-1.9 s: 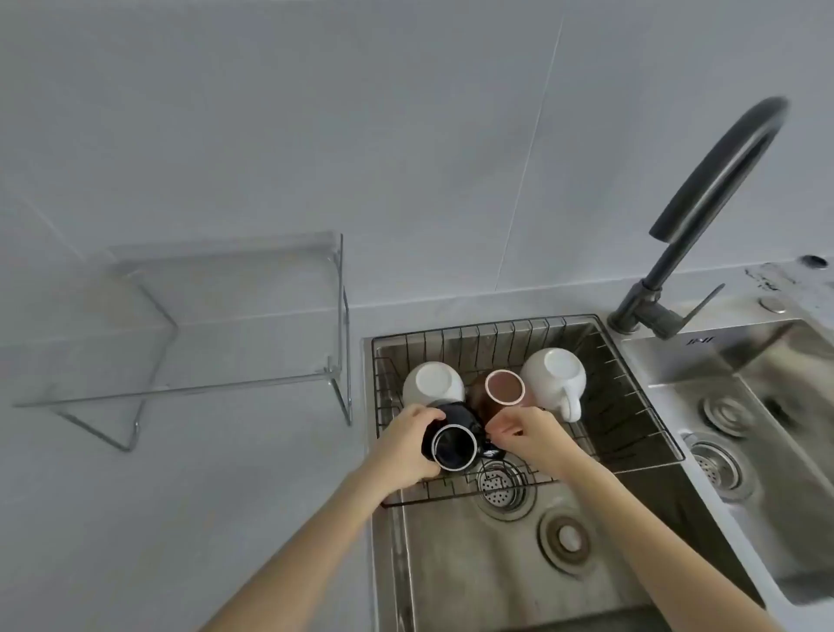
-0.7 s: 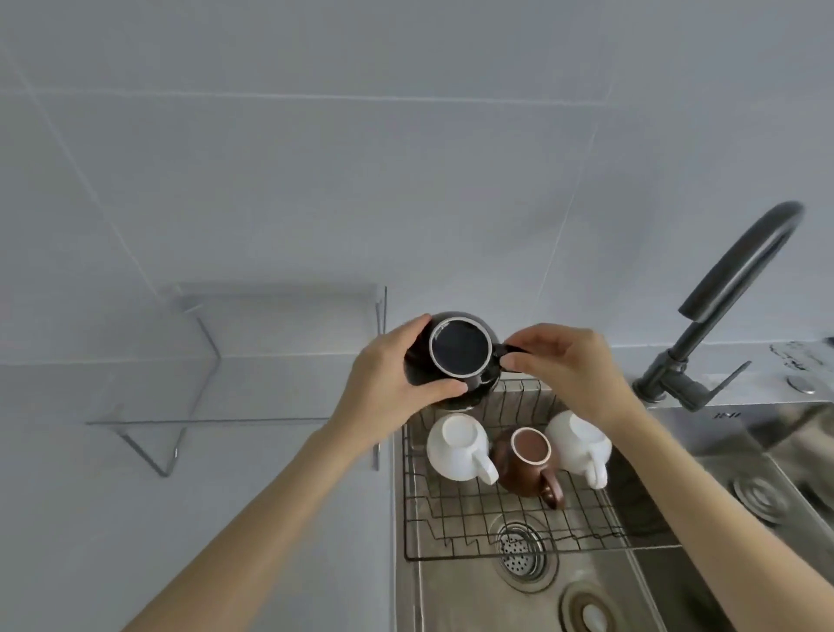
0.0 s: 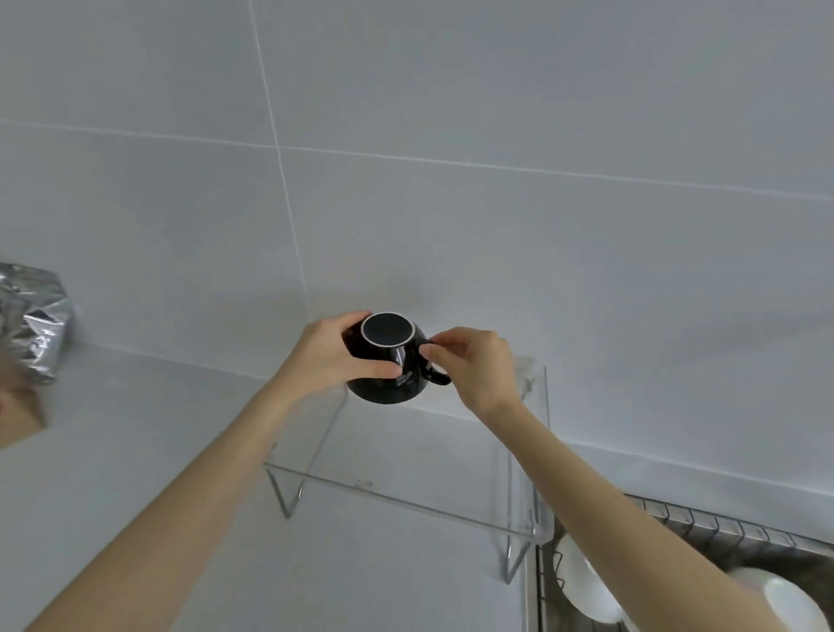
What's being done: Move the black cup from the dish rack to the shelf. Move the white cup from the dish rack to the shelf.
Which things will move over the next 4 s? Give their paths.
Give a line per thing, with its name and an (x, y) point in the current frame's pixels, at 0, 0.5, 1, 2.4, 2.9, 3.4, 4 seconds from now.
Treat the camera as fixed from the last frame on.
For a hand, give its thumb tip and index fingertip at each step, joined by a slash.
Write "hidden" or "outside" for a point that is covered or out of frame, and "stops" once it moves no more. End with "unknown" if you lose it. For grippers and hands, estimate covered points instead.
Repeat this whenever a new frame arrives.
black cup: (387, 357) (352, 360) stops
white cup: (585, 582) hidden hidden (603, 573) (600, 575) (647, 509) (437, 398)
left hand: (402, 374)/(398, 326) (351, 378)/(358, 332) (348, 374)/(362, 331) (599, 603)/(591, 517) (610, 615)/(594, 525) (672, 558)/(640, 454) (459, 452)/(431, 363)
right hand: (426, 345)/(425, 348) (381, 352)/(380, 359) (380, 349)/(382, 354) (652, 618)/(649, 599) (635, 607)/(633, 601) (693, 549)/(689, 536) (472, 432)/(473, 422)

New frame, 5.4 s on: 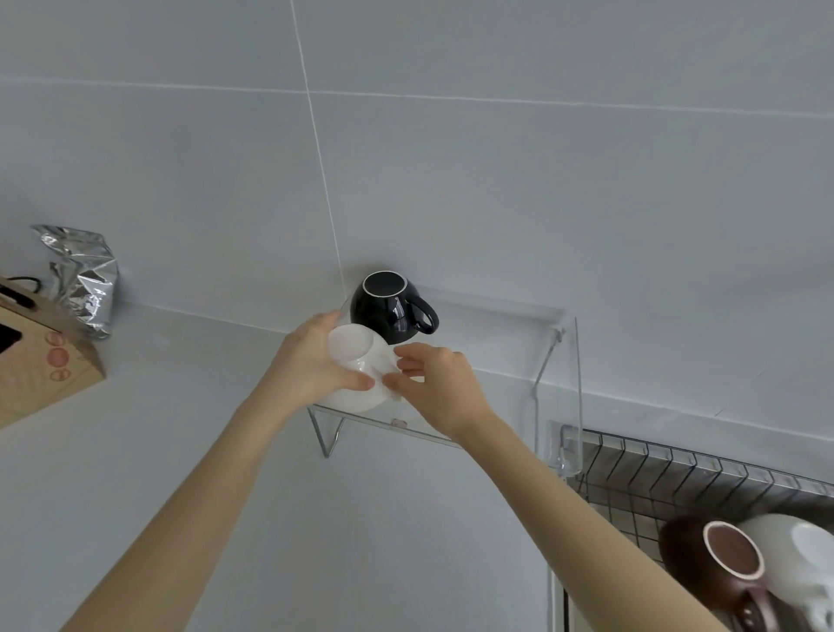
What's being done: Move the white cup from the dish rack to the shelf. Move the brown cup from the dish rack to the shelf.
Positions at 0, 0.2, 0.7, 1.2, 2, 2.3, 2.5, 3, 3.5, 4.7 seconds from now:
brown cup: (714, 562) (714, 562) (714, 562) (726, 563) (718, 444) (632, 338) (561, 316) (510, 324) stops
white cup: (795, 560) (795, 560) (795, 560) (795, 560) (795, 560) (795, 560) (795, 560) (795, 560) (795, 560) (824, 557)
left hand: (385, 387)/(356, 324) (477, 386)/(457, 302) (738, 567)/(726, 490) (719, 603)/(712, 510) (723, 484)/(709, 387) (630, 378)/(617, 282) (562, 353)/(546, 270) (521, 351)/(500, 292) (520, 356)/(498, 300) (799, 571)/(780, 500)
right hand: (386, 372)/(391, 348) (486, 350)/(481, 328) (783, 523)/(773, 499) (750, 609)/(758, 606) (762, 482)/(762, 477) (681, 373)/(683, 380) (603, 345)/(606, 347) (542, 341)/(546, 341) (541, 344)/(543, 344) outside

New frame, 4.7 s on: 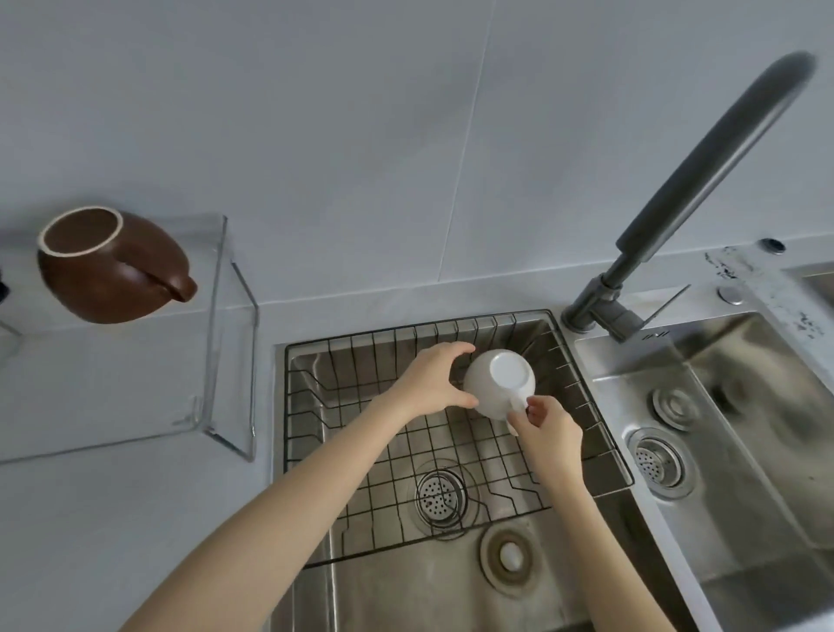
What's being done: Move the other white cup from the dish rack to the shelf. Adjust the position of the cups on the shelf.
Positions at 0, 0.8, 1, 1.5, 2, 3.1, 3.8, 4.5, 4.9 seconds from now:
brown cup: (111, 265) (111, 265) (111, 265) (111, 265) (111, 265) (111, 265) (114, 260) (132, 258) (118, 259)
white cup: (499, 383) (487, 353) (449, 320) (151, 288) (24, 363) (49, 380) (35, 380) stops
left hand: (480, 404)/(473, 346) (488, 392)/(470, 318) (456, 358)/(421, 274) (195, 330)/(110, 232) (87, 388)/outside (117, 404)/(9, 367) (91, 297)/(91, 213) (130, 278)/(98, 231) (85, 265)/(64, 208)
right hand: (514, 405)/(527, 396) (497, 387)/(503, 399) (467, 349)/(473, 356) (212, 320)/(224, 312) (108, 374)/(109, 363) (144, 373)/(122, 359) (162, 278)/(164, 276) (202, 247)/(177, 240) (157, 237)/(153, 207)

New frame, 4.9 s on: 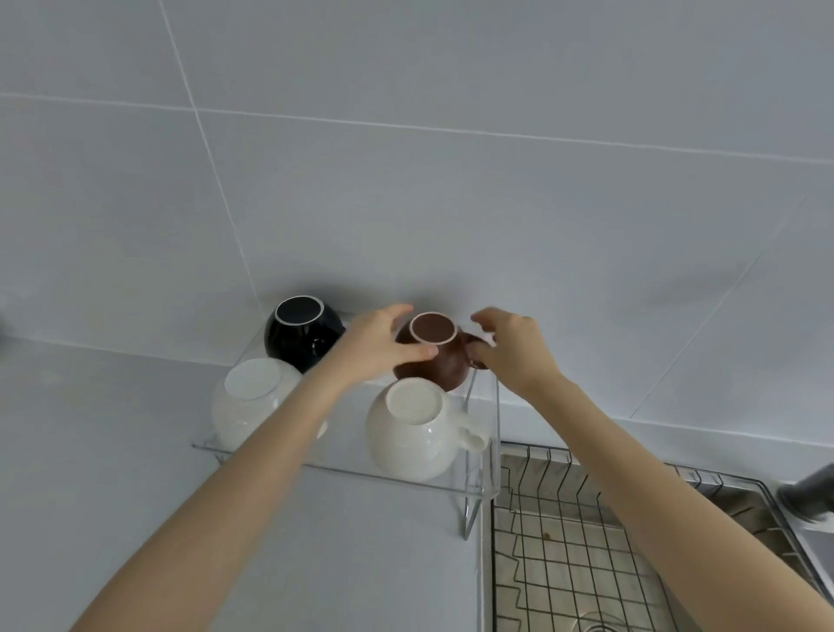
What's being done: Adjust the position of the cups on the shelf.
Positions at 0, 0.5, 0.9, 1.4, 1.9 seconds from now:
left hand: (436, 353)/(420, 311) (240, 440)/(262, 363) (251, 432)/(257, 373) (260, 430)/(258, 368) (281, 351)/(295, 306)
right hand: (472, 342)/(468, 320) (298, 426)/(305, 406) (322, 407)/(310, 396) (307, 412)/(313, 395) (347, 346)/(351, 342)

